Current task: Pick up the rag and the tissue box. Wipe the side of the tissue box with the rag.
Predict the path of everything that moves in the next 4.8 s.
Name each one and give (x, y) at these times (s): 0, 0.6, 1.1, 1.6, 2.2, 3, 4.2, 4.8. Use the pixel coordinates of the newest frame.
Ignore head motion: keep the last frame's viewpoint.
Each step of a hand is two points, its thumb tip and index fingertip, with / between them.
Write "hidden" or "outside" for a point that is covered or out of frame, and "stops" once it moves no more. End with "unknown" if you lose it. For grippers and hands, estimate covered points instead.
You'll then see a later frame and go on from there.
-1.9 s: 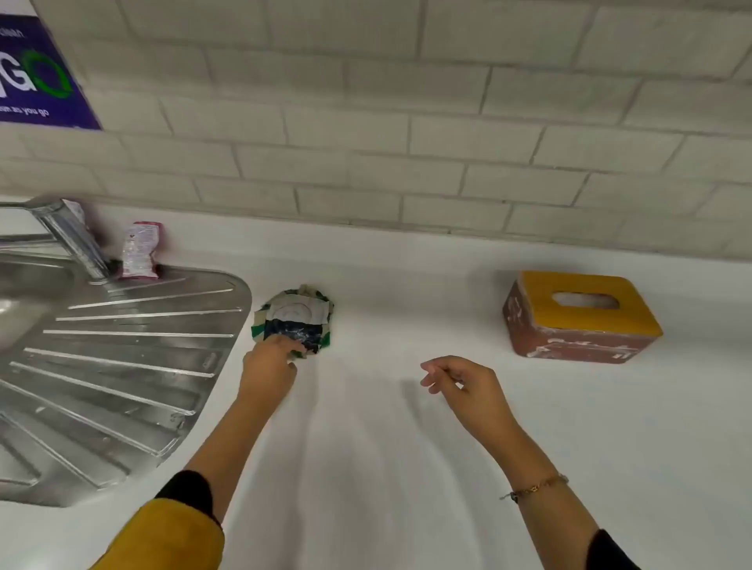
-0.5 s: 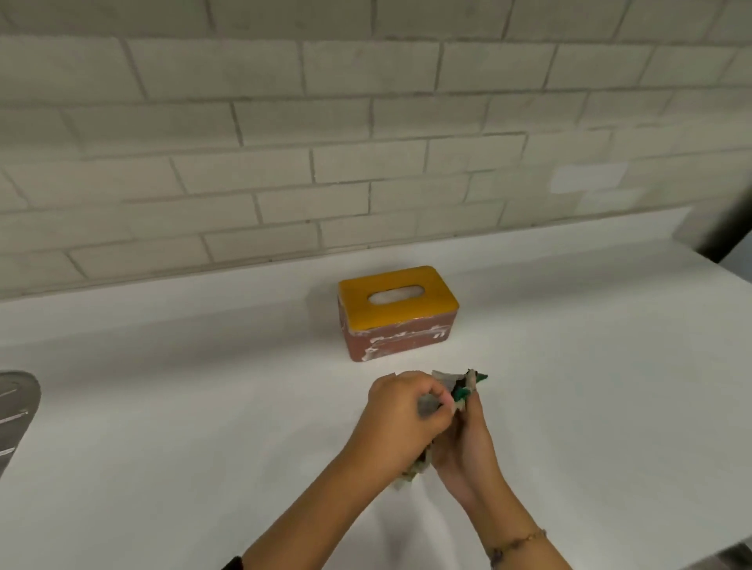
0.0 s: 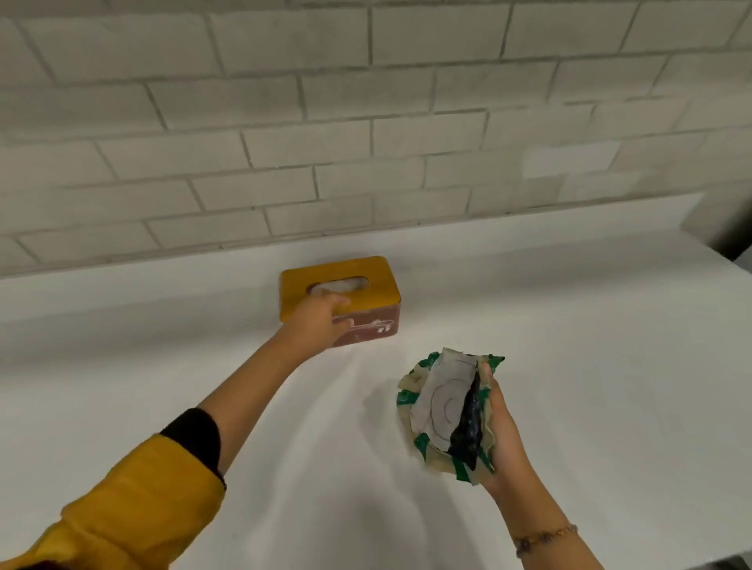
green and grey patterned rag: (448, 411) (453, 415) (540, 425) (518, 421) (491, 422) (508, 424) (490, 402) (473, 408)
brown tissue box with yellow lid: (342, 302) (341, 308) (419, 403) (426, 403) (422, 401) stops
left hand: (353, 320)/(357, 300) (348, 323)/(359, 289) (424, 362)/(428, 356) (441, 361)/(456, 364) (433, 355)/(434, 370) (434, 353)/(439, 375) (428, 351)/(426, 374) (427, 349)/(431, 369)
right hand: (482, 371)/(439, 369) (488, 377)/(447, 379) (525, 423)/(557, 384) (516, 408)/(520, 372) (486, 430)/(479, 380) (514, 423)/(493, 401) (493, 403)/(474, 379) (475, 413)/(458, 405)

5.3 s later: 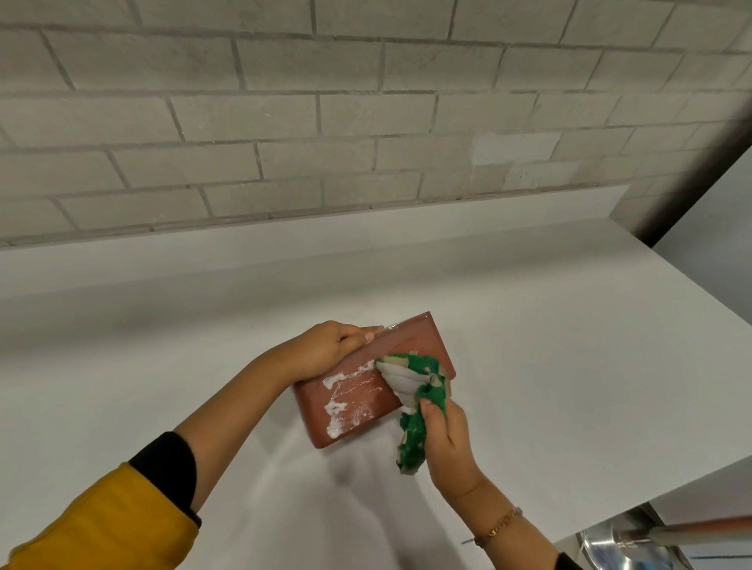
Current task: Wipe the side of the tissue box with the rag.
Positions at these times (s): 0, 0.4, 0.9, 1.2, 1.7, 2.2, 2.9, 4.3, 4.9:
green and grey patterned rag: (415, 397) (429, 390) (424, 384) (412, 402) (409, 399) (403, 398) (422, 388) (385, 397) (379, 397)
left hand: (375, 333)/(382, 353) (374, 330)/(381, 353) (373, 327)/(384, 344) (373, 329)/(384, 340) (374, 331)/(386, 343) (375, 331)/(388, 346) (378, 333)/(388, 346) (372, 329)/(382, 341) (372, 329)/(381, 334)
right hand: (421, 399)/(402, 392) (439, 383)/(418, 366) (431, 381)/(413, 363) (423, 396)/(398, 388) (420, 391)/(394, 386) (413, 391)/(387, 385) (432, 384)/(409, 371) (395, 394)/(373, 397) (389, 394)/(365, 383)

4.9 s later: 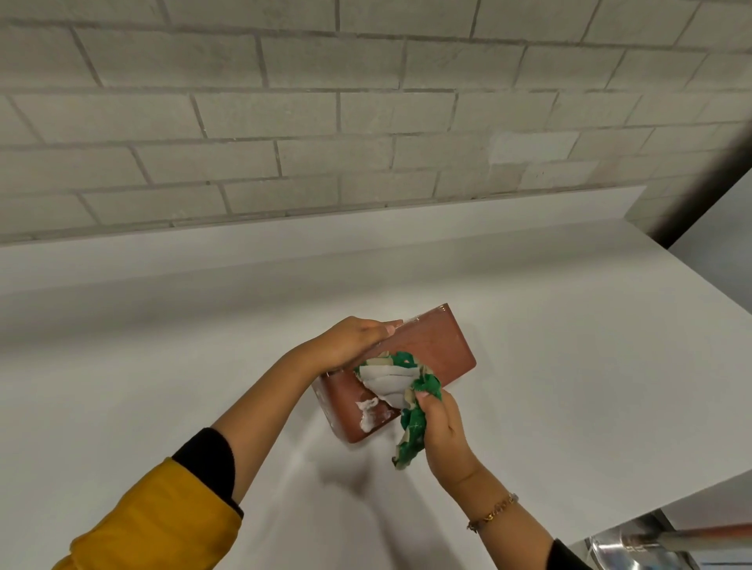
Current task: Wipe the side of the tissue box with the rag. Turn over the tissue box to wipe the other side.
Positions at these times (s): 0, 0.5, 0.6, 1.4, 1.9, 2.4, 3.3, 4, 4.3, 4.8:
green and grey patterned rag: (402, 394) (374, 413) (375, 417) (420, 469) (471, 393) (458, 352) (351, 397) (496, 427) (493, 413) (455, 408)
brown tissue box with yellow lid: (396, 370) (395, 367) (395, 368) (397, 374) (392, 377) (389, 375) (397, 362) (399, 372) (404, 379) (368, 370)
left hand: (393, 326)/(400, 331) (392, 323)/(401, 331) (393, 323)/(402, 329) (397, 326)/(407, 330) (396, 327)/(407, 330) (395, 327)/(404, 333) (388, 324)/(400, 328) (389, 346)/(395, 322) (378, 400)/(412, 354) (411, 380)/(387, 368)
right hand: (413, 391)/(387, 380) (383, 407)/(362, 388) (386, 407)/(360, 386) (422, 438)/(401, 458) (516, 344)/(464, 346) (452, 333)/(466, 316) (345, 417)/(347, 387) (498, 393)/(499, 373) (495, 376)/(501, 359) (462, 368)/(460, 357)

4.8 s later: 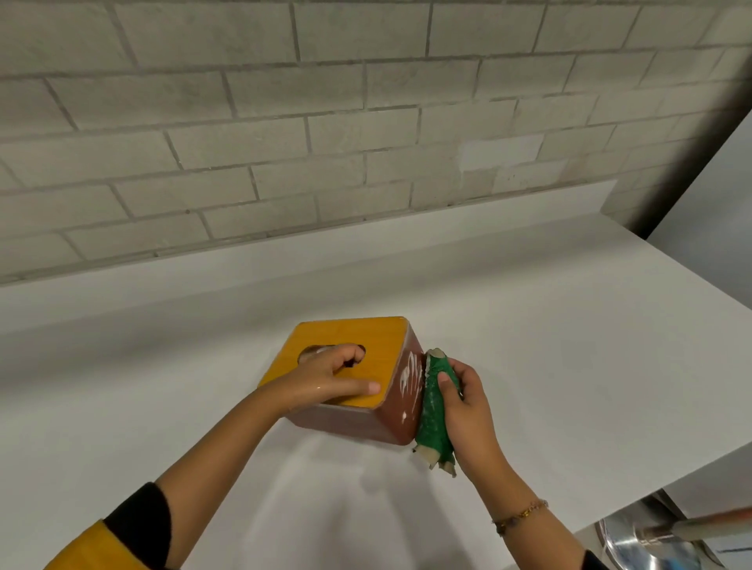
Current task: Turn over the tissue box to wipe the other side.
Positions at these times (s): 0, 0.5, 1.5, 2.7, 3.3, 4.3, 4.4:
green and grey patterned rag: (437, 411) (454, 386) (436, 361) (431, 379) (443, 361) (431, 343) (406, 343)
brown tissue box with yellow lid: (347, 380) (368, 362) (373, 359) (369, 355) (372, 358) (378, 364) (371, 363)
left hand: (387, 386)/(366, 376) (351, 344)/(357, 349) (368, 338)/(385, 333) (360, 330)/(380, 328) (363, 334)/(383, 330) stops
right hand: (442, 370)/(439, 361) (461, 356)/(466, 335) (420, 375)/(437, 321) (430, 364)/(424, 326) (416, 378)/(446, 305) (439, 354)/(425, 317) (416, 357)/(401, 319)

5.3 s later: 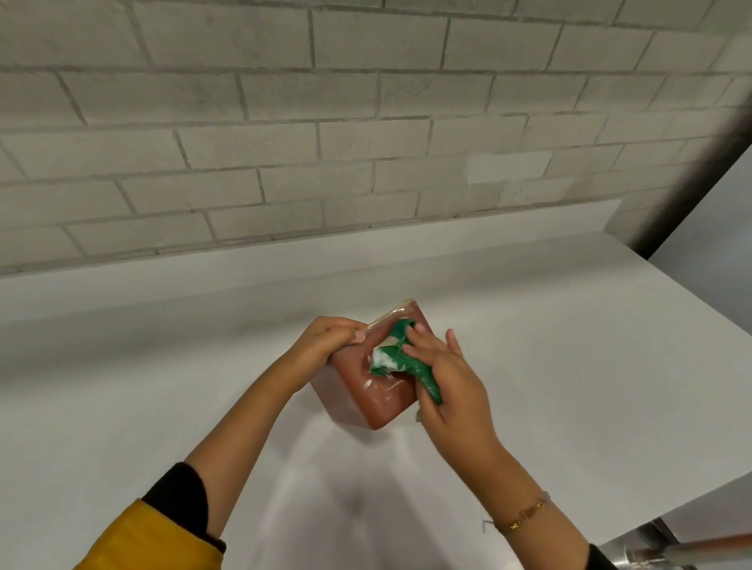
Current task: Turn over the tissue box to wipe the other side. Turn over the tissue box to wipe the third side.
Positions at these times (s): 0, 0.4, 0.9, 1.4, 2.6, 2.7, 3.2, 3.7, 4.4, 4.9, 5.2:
green and grey patterned rag: (402, 360) (420, 355) (427, 362) (375, 379) (428, 398) (467, 376) (473, 396) (484, 409) (477, 383) (473, 368) (478, 370)
brown tissue box with yellow lid: (371, 368) (371, 368) (370, 363) (374, 352) (368, 354) (372, 357) (377, 403) (388, 408) (392, 408) (394, 413) (400, 417)
left hand: (366, 337)/(382, 340) (367, 337)/(386, 340) (363, 331)/(381, 337) (357, 323)/(361, 341) (354, 323)/(364, 336) (350, 334)/(376, 333) (339, 383)/(367, 377) (344, 393)/(341, 393) (357, 389)/(351, 406) (360, 398)/(364, 410) (382, 380)/(394, 399)
right hand: (418, 373)/(401, 343) (435, 363)/(416, 333) (438, 366)/(418, 342) (390, 379)/(366, 353) (435, 396)/(414, 378) (466, 370)/(461, 350) (472, 366)/(485, 348) (484, 367)/(469, 358) (461, 380)/(476, 347) (470, 380)/(479, 348) (476, 383)/(487, 352)

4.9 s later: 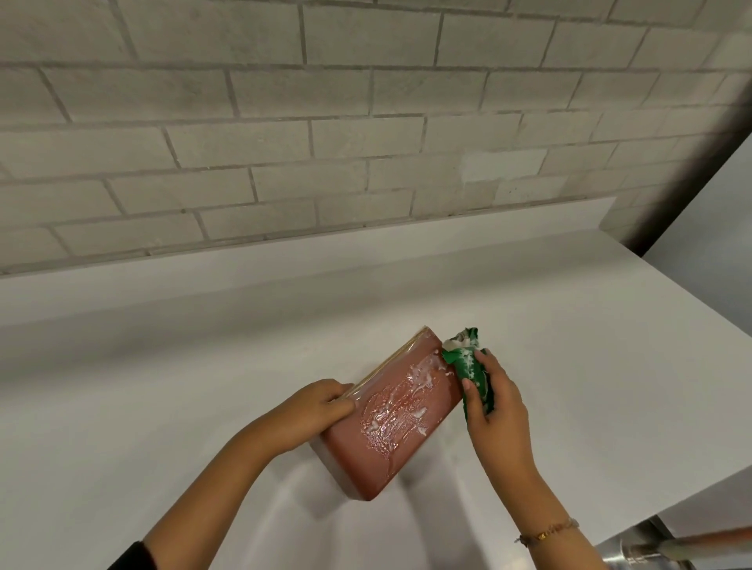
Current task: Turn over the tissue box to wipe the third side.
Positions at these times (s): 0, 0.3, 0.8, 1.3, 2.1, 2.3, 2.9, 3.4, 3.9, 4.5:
green and grey patterned rag: (469, 368) (474, 370) (419, 374) (425, 380) (423, 377) (458, 383) (457, 392) (419, 391) (442, 379) (455, 375)
left hand: (355, 400)/(359, 412) (376, 381)/(389, 401) (368, 377)/(369, 407) (367, 377)/(370, 403) (369, 378)/(358, 409) (373, 380)/(367, 412) (371, 378)/(362, 412) stops
right hand: (465, 380)/(475, 348) (472, 383)/(482, 352) (426, 386)/(427, 348) (435, 390)/(443, 356) (434, 383)/(433, 351) (463, 376)/(479, 343) (460, 389)/(479, 361) (424, 404)/(424, 373) (447, 392)/(450, 357) (457, 390)/(483, 344)

